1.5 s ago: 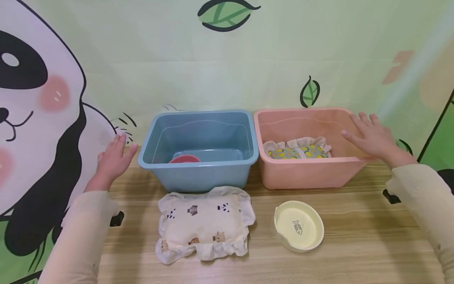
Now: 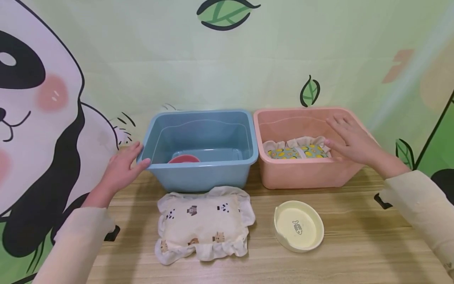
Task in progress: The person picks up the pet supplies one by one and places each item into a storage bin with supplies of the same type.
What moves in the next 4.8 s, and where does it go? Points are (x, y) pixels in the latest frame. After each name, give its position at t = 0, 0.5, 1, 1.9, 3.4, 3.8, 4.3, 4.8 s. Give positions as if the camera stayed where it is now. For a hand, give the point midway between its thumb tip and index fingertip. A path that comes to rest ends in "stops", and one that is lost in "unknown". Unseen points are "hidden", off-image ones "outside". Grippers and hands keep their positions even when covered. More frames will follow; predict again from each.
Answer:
right hand: (315, 131) (305, 137) (300, 143) (286, 157) (281, 181) (282, 184) (284, 188) (285, 192)

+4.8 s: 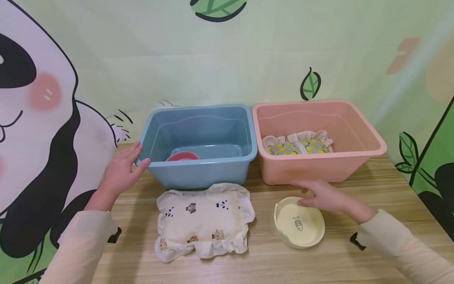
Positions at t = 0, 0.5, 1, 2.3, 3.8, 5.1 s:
right hand: (285, 188) (287, 192) (291, 192) (297, 198) stops

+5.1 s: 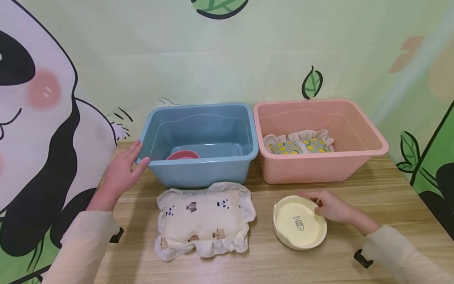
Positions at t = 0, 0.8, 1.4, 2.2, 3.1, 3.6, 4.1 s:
cream cat-shaped pet bowl: (299, 222) (298, 215) (299, 207) (291, 185) (270, 158) (261, 148) (253, 138)
right hand: (299, 197) (298, 189) (299, 179) (293, 158) (276, 137) (267, 132) (261, 126)

